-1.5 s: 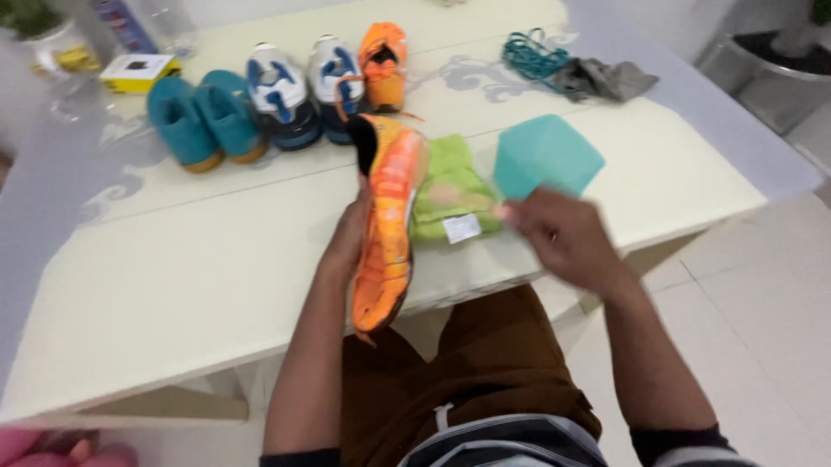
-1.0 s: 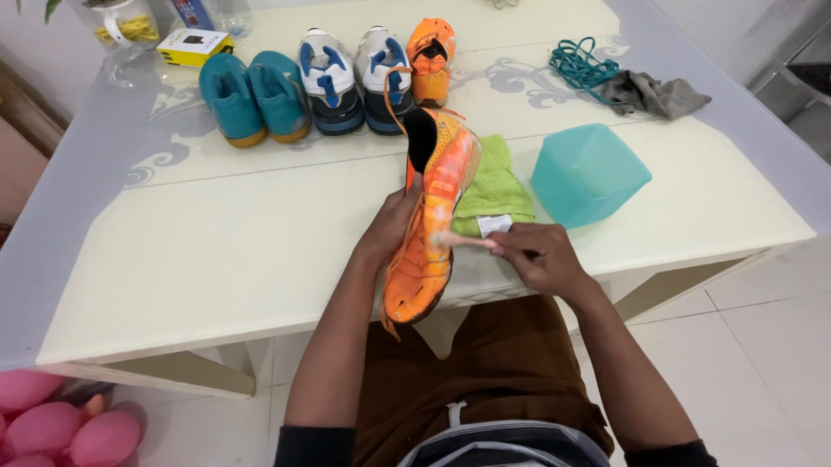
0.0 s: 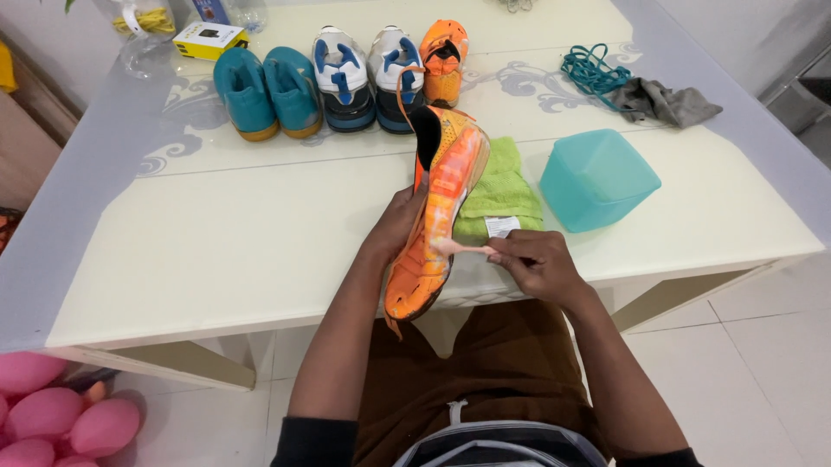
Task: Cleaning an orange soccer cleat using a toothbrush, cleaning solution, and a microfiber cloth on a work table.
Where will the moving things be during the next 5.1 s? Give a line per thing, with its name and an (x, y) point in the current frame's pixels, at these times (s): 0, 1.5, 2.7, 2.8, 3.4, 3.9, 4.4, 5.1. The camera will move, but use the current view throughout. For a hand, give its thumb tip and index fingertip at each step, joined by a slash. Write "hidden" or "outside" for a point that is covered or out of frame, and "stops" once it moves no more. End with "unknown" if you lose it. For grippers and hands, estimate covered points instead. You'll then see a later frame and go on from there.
pink toothbrush: (478, 249) (477, 243) (489, 218) (481, 230) (486, 221) (487, 208) (483, 227) (478, 235)
right hand: (490, 253)/(484, 244) (487, 247)/(484, 242) (503, 226)/(502, 227) (494, 235)/(493, 235) (495, 229)/(496, 239) (499, 221)/(497, 219) (491, 233)/(488, 231) (491, 240)/(485, 238)

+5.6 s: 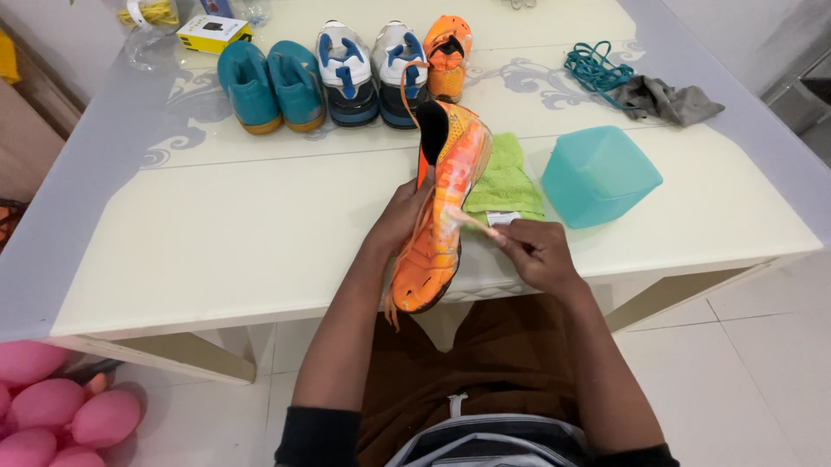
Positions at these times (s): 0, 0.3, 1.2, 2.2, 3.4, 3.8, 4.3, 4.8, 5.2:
pink toothbrush: (483, 228) (490, 211) (485, 222) (497, 220) (480, 211) (474, 218) (474, 220) (475, 210) (478, 212)
left hand: (436, 171)/(454, 186) (438, 168)/(455, 186) (450, 176)/(455, 197) (445, 169)/(457, 192) (419, 160)/(454, 170) (418, 167)/(446, 188) (426, 174)/(447, 185) stops
right hand: (491, 234)/(487, 237) (501, 225)/(498, 220) (501, 233)/(498, 229) (517, 238)/(518, 236) (486, 222)/(481, 217) (482, 225)/(478, 220) (481, 228)/(478, 225) (483, 222)/(481, 220) (485, 221)/(482, 216)

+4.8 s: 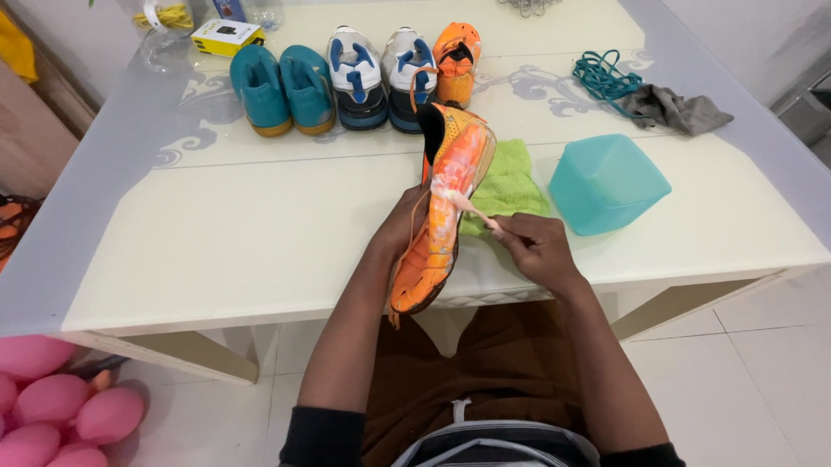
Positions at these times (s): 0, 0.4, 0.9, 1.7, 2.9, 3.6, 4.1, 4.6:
pink toothbrush: (482, 215) (485, 217) (495, 200) (492, 208) (494, 214) (488, 220) (495, 209) (493, 217)

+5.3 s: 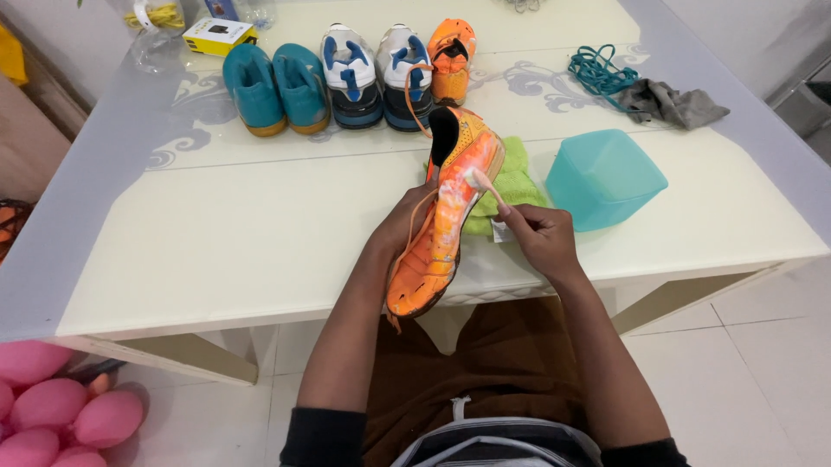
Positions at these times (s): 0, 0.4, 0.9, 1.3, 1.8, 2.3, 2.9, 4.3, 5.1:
right hand: (502, 209)/(497, 224) (509, 204)/(502, 220) (505, 209)/(500, 219) (495, 214)/(492, 224) (508, 200)/(504, 218) (505, 207)/(502, 222) (502, 208)/(498, 222) (503, 212)/(514, 225) (508, 204)/(511, 225)

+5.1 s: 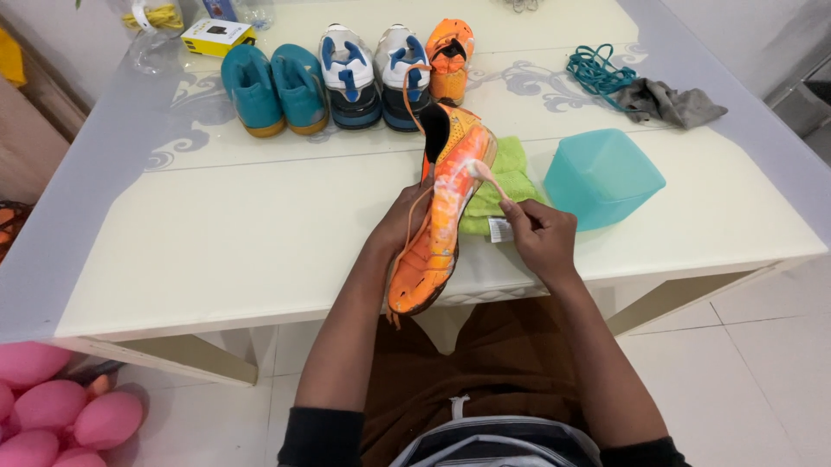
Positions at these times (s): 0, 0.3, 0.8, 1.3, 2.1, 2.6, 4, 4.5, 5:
pink toothbrush: (500, 191) (488, 203) (489, 203) (491, 206) (487, 203) (492, 200) (506, 181) (496, 194) (498, 189)
right hand: (506, 203)/(509, 224) (494, 213)/(505, 232) (492, 215)/(499, 230) (495, 210)/(499, 234) (491, 209)/(493, 225) (501, 208)/(499, 231) (513, 200)/(507, 196) (502, 208)/(497, 208) (504, 205)/(505, 198)

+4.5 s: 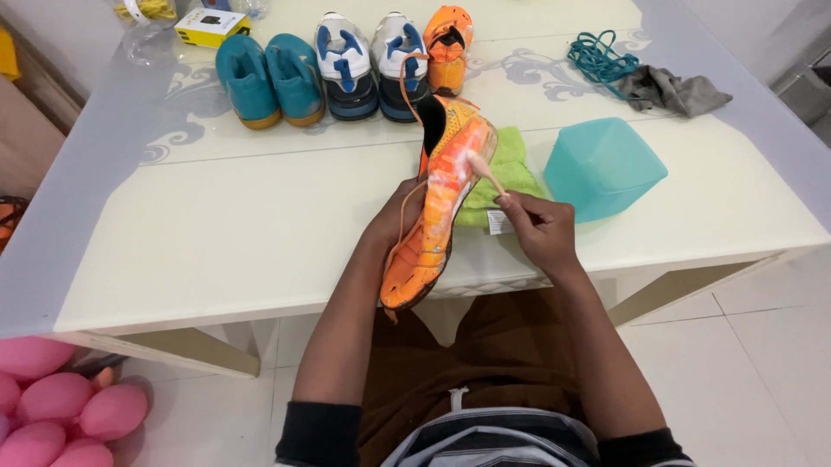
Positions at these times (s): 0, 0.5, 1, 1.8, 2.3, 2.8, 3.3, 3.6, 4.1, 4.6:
right hand: (501, 198)/(496, 197) (504, 194)/(505, 187) (500, 199)/(496, 194) (490, 209)/(487, 204) (494, 205)/(489, 202) (500, 200)/(496, 191) (500, 199)/(494, 190) (500, 194)/(494, 186) (507, 191)/(496, 189) (503, 195)/(494, 214)

